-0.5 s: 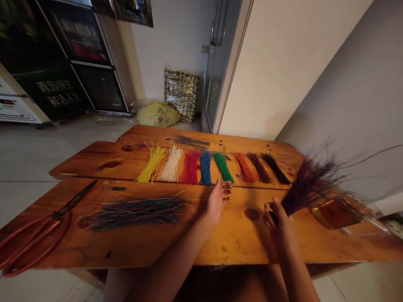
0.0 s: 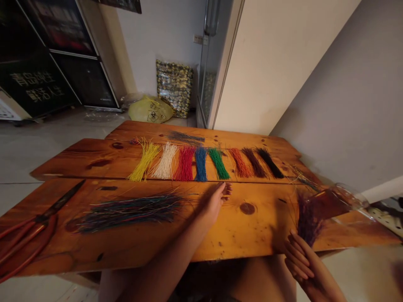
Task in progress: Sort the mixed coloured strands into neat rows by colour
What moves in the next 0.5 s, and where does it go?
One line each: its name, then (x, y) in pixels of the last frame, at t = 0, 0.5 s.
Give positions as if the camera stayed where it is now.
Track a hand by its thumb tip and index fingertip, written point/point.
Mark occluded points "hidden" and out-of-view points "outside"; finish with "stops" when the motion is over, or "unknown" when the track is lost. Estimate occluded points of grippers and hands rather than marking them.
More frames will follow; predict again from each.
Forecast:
purple strand bundle: (307, 231) (248, 207)
left hand: (225, 184)/(231, 186) (250, 216)/(251, 195)
right hand: (294, 237)/(301, 254) (240, 221)/(250, 235)

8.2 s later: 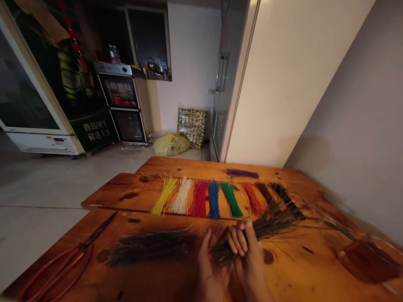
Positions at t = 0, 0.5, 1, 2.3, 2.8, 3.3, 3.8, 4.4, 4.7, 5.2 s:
grey strand bundle: (258, 231) (258, 230) (282, 233) (264, 253) (277, 253) (211, 229) (206, 237) (210, 247) (209, 248) (198, 248)
right hand: (247, 222)/(242, 231) (236, 228)/(230, 240) (250, 227)/(242, 234) (244, 236)/(241, 248) (244, 239)/(237, 254) (227, 254)/(223, 241) (234, 268)/(231, 262) (238, 284)/(235, 256) (264, 288)/(255, 269) (262, 286)/(256, 279)

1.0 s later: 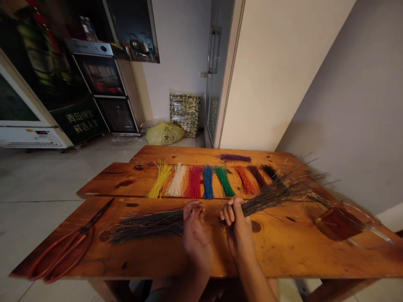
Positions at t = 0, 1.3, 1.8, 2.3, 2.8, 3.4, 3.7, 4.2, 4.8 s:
grey strand bundle: (264, 201) (248, 218) (259, 217) (203, 204) (199, 210) (201, 217) (199, 217) (189, 217) (163, 212)
left hand: (193, 212)/(197, 206) (198, 199)/(203, 199) (208, 205)/(215, 205) (223, 208)/(220, 199) (204, 204)/(202, 188) (199, 199)/(200, 200) (197, 199)/(198, 201) (189, 197)/(190, 201) (168, 195)/(165, 198)
right hand: (237, 199)/(230, 205) (232, 206)/(229, 216) (232, 208)/(226, 221) (218, 224)/(214, 214) (224, 234)/(221, 229) (226, 244)/(224, 223) (246, 243)/(240, 230) (245, 243)/(240, 238) (292, 186)/(293, 189)

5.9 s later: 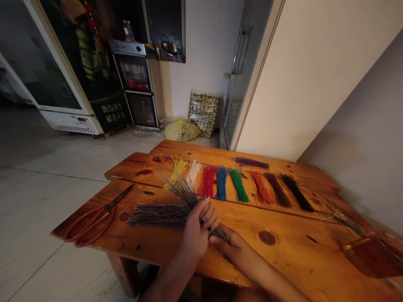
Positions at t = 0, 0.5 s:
grey strand bundle: (198, 210) (200, 221)
left hand: (210, 199)/(200, 216) (186, 186)/(179, 205)
right hand: (210, 237)/(210, 239) (232, 262)/(227, 266)

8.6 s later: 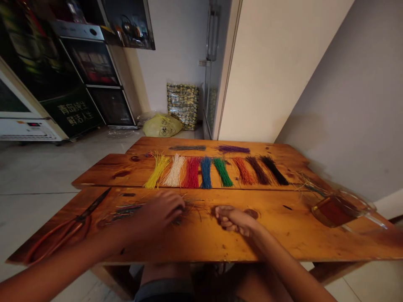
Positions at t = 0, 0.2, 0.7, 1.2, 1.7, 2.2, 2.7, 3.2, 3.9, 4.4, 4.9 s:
handful of mixed coloured strands: hidden hidden hidden hidden (161, 199) (161, 205) (171, 206) (164, 195) (169, 188) (166, 184) (147, 167)
left hand: (180, 212)/(182, 211) (160, 200)/(167, 193) unknown
right hand: (217, 211)/(220, 216) (230, 199)/(235, 205) (235, 196)/(239, 199) stops

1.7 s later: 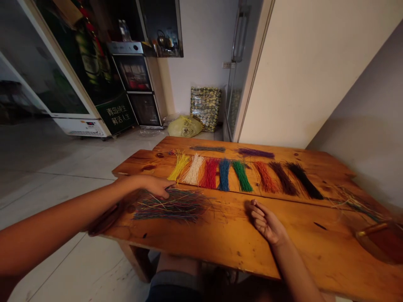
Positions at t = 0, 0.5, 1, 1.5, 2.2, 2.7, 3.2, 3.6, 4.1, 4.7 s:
handful of mixed coloured strands: (179, 194) (179, 200) (188, 203) (183, 191) (187, 185) (185, 181) (171, 162) (151, 137) (177, 145) (182, 154)
left hand: (165, 197)/(174, 195) (166, 208)/(174, 200) (178, 206)/(182, 202) (177, 194)/(181, 193) (183, 197)/(187, 185) (184, 186)/(182, 189) unknown
right hand: (255, 202)/(258, 205) (255, 202)/(258, 205) (255, 202)/(259, 205) (255, 202)/(258, 205) (256, 203)/(258, 205) (256, 203)/(259, 205) (256, 203)/(258, 205) (251, 201)/(251, 206) (215, 185)/(215, 169) (261, 205)/(256, 202)

